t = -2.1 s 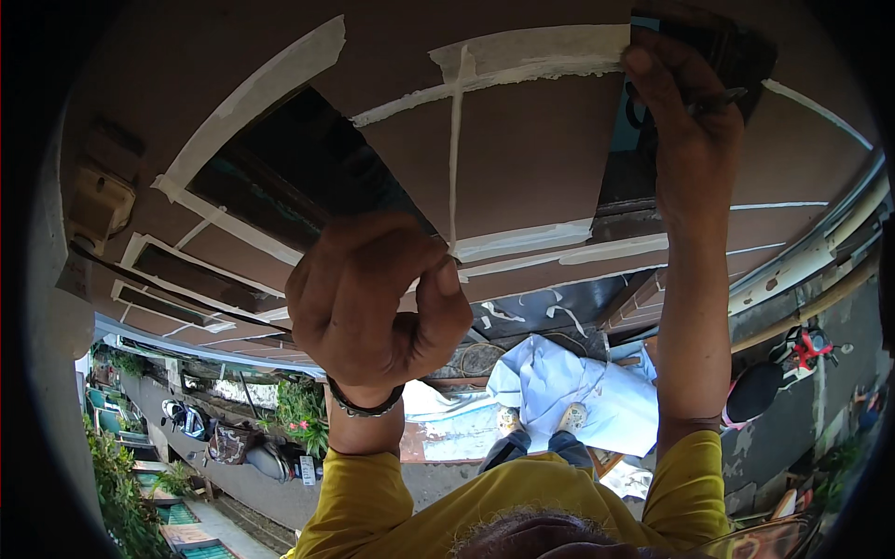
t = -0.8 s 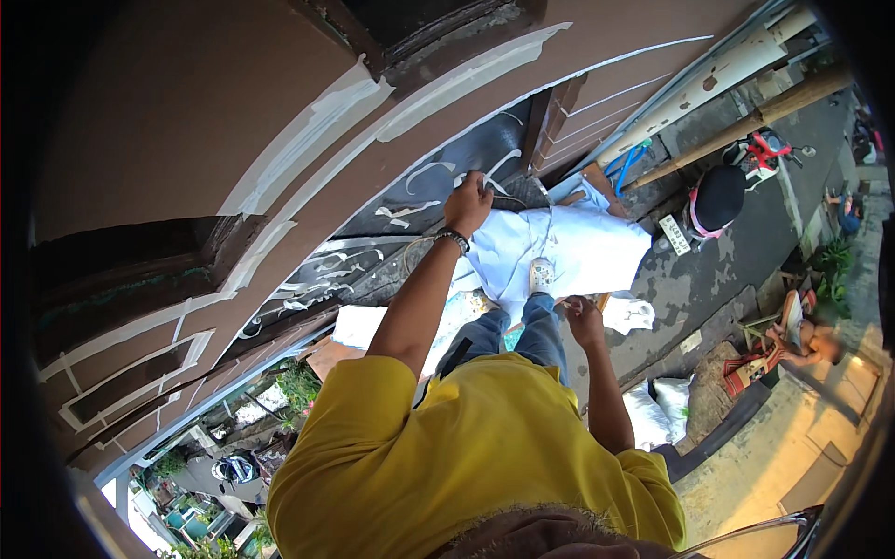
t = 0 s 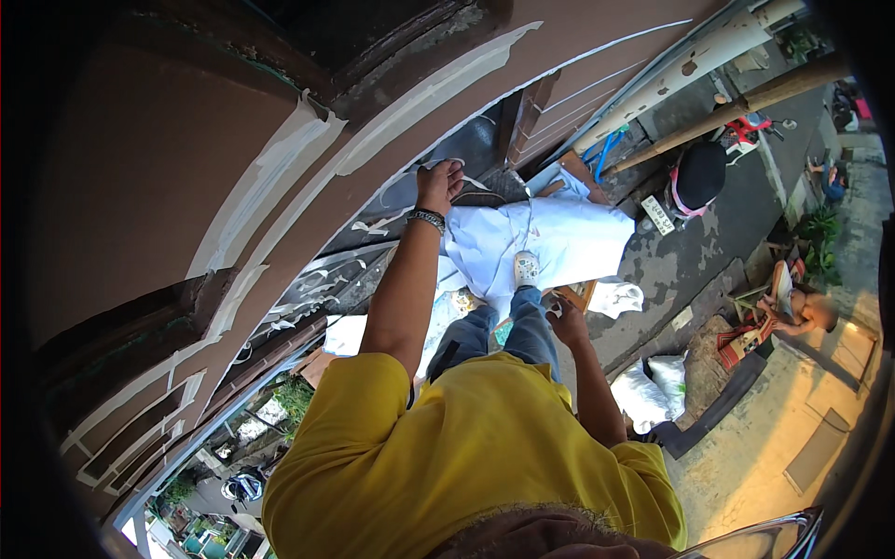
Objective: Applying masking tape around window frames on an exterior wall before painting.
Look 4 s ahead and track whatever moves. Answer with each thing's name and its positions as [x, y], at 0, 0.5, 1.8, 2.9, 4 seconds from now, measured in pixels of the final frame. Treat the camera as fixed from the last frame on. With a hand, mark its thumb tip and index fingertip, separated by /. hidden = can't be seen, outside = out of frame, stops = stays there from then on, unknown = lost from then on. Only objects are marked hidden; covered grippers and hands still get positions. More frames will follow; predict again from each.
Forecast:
black-handled scissors: [557, 310] [495, 233] [467, 185] [410, 98] hidden
short masking tape strip: [473, 182] [468, 184] [445, 182] [445, 232] [445, 232]
left hand: [445, 158]/[451, 161] [444, 173]/[446, 170] [462, 187]/[463, 182] [303, 323]/[300, 310] [320, 352]/[317, 344]
right hand: [546, 312]/[551, 296] [479, 233]/[479, 216] [458, 167]/[450, 154] [370, 94]/[352, 61] unknown

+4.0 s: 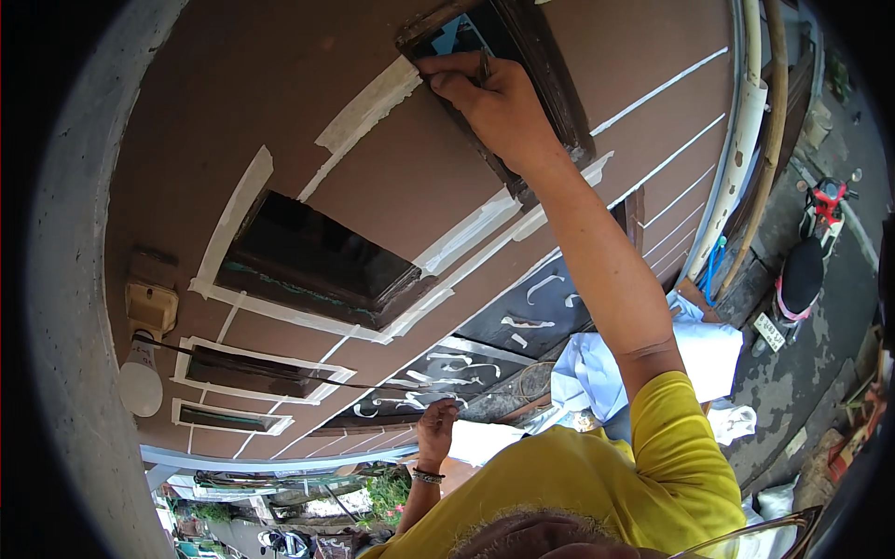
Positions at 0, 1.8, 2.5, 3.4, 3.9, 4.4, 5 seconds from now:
black-handled scissors: [482, 73] [484, 64] [476, 44] [484, 136] [488, 176] [490, 226] [493, 319]
wide torn masking tape strip: [368, 105] [368, 105] [361, 104] [363, 109] [366, 128] [359, 164] [391, 305]
left hand: [452, 408]/[452, 402] [456, 425]/[456, 418] [460, 430]/[461, 424] [463, 439]/[463, 431] [464, 439]/[463, 432] [466, 435]/[465, 428] [473, 418]/[470, 411]
right hand: [438, 80]/[425, 71] [435, 72]/[425, 71] [411, 48]/[411, 38] [460, 114]/[431, 116] [458, 155]/[447, 156] [447, 205]/[442, 205] [440, 297]/[435, 295]

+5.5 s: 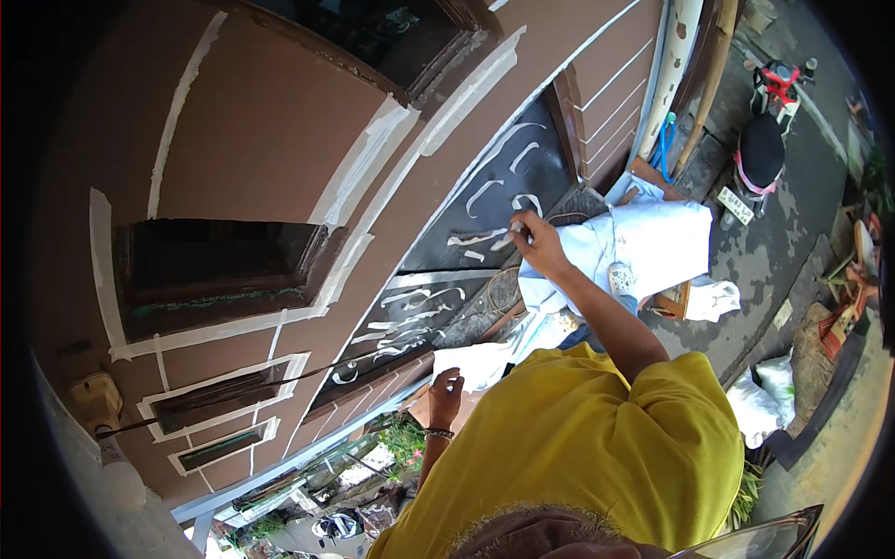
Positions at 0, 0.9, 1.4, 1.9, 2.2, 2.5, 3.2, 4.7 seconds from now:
black-handled scissors: [526, 233] [513, 204] [526, 191] [555, 162] [455, 98] [449, 92] [458, 97] [467, 111]
wide torn masking tape strip: [506, 238] [479, 198] stops
left hand: [459, 376]/[456, 368] [467, 436]/[462, 430] [476, 433]/[472, 430] [473, 360]/[470, 353] [463, 333]/[462, 325] [431, 321]/[429, 310] [339, 232]/[331, 223] [345, 228]/[340, 227]
right hand: [511, 234]/[512, 217] [498, 203]/[512, 191] [522, 202]/[536, 197] [524, 154]/[518, 139] [433, 94]/[414, 75] [419, 94]/[405, 78] [434, 105]/[432, 95] [428, 118]/[434, 107]

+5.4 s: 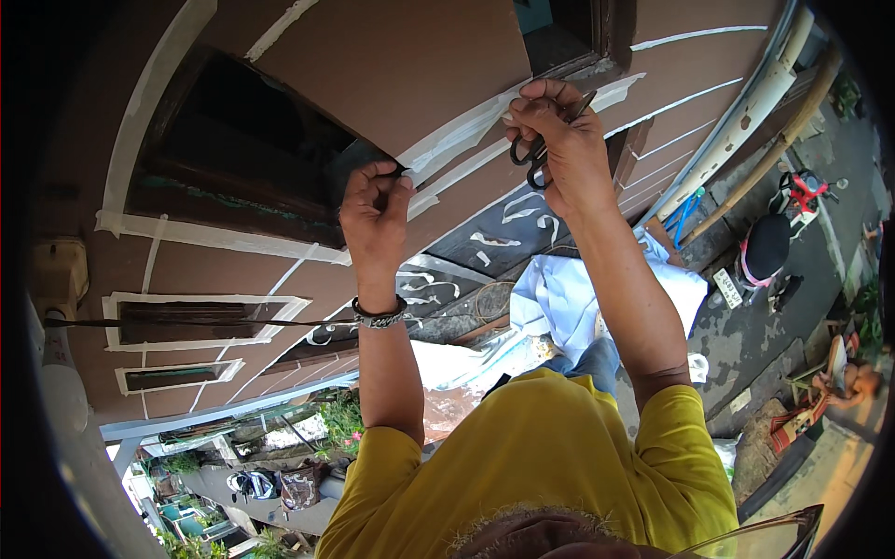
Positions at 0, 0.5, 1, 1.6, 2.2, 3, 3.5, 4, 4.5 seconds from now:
black-handled scissors: [548, 140] [535, 144] [541, 145] [590, 162] [647, 162] [710, 67] hidden hidden hidden
long masking tape strip: [459, 145] [449, 147] [454, 149] [469, 167] [494, 178] [525, 36] outside outside hidden
left hand: [405, 179]/[392, 169] [404, 177]/[392, 164] [405, 182]/[392, 171] [406, 186]/[394, 173] [399, 204]/[380, 181] [463, 69]/[320, 51] outside outside outside
right hand: [519, 102]/[525, 90] [503, 103]/[507, 92] [509, 116]/[514, 94] [540, 154]/[533, 130] [601, 145]/[600, 123] [636, 31]/outside unknown

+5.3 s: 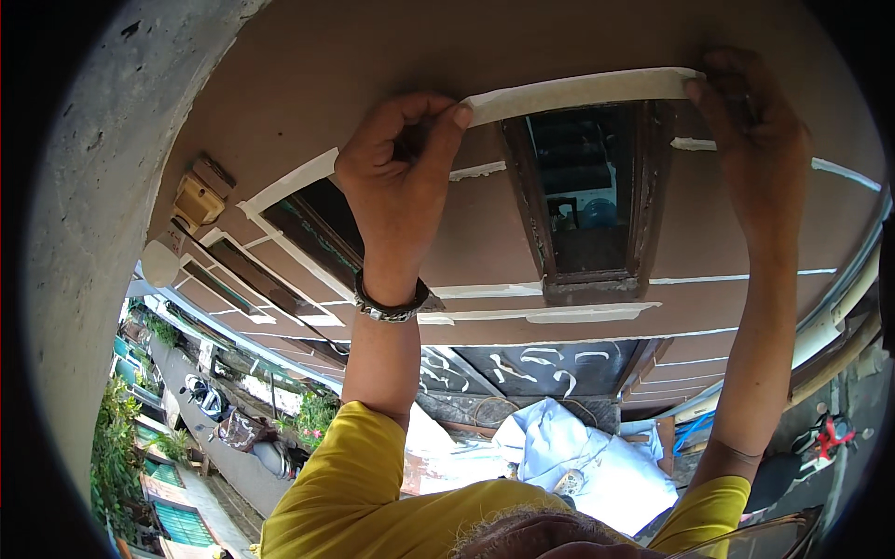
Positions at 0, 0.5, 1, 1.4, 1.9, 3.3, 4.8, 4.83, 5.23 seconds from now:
black-handled scissors: [744, 106] [729, 103] [721, 104] [719, 98] [719, 101] [721, 97] [722, 102] [725, 104] hidden
left hand: [461, 113]/[448, 107] [453, 107]/[439, 108] [452, 110]/[439, 111] [446, 108]/[431, 111] stops
right hand: [698, 86]/[711, 60] [695, 84]/[707, 67] [686, 87]/[703, 73] [687, 83]/[709, 64] [690, 88]/[715, 76] [687, 83]/[714, 74] [681, 86]/[699, 66] [682, 85]/[699, 66] [694, 87]/[720, 79]

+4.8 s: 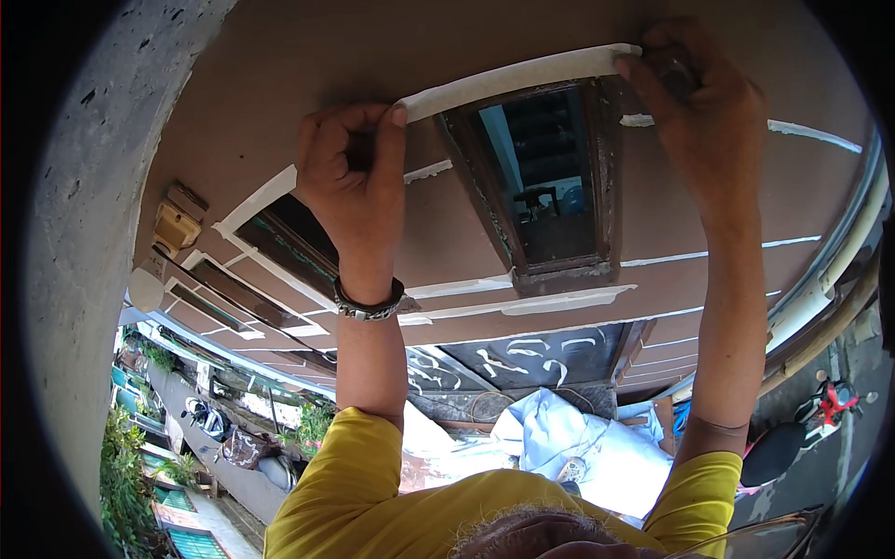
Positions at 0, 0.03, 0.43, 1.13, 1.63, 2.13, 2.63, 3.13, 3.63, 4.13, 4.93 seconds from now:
black-handled scissors: [677, 71] [680, 73] hidden hidden [668, 65] [692, 70] [501, 182] [544, 149] [534, 138] [539, 120] [514, 137]
long masking tape strip: [512, 77] [516, 77] [529, 73] [529, 71] [522, 73] [522, 73] [528, 66] stops
left hand: [398, 112]/[384, 116] [398, 112]/[384, 116] [397, 105]/[378, 113] [394, 105]/[376, 113] [400, 109]/[382, 114] [393, 108]/[355, 105] [474, 162]/[477, 84] [459, 160]/[464, 78] [464, 164]/[483, 84] [458, 166]/[476, 82] [456, 162]/[473, 81]
right hand: [632, 60]/[650, 38] [632, 59]/[650, 38] [645, 59]/[671, 48] [646, 61]/[672, 47] [639, 65]/[667, 46] [662, 54]/[685, 33] [527, 160]/[521, 88] [557, 146]/[591, 70] [531, 141]/[604, 74] [529, 115]/[609, 63] [500, 139]/[556, 73]

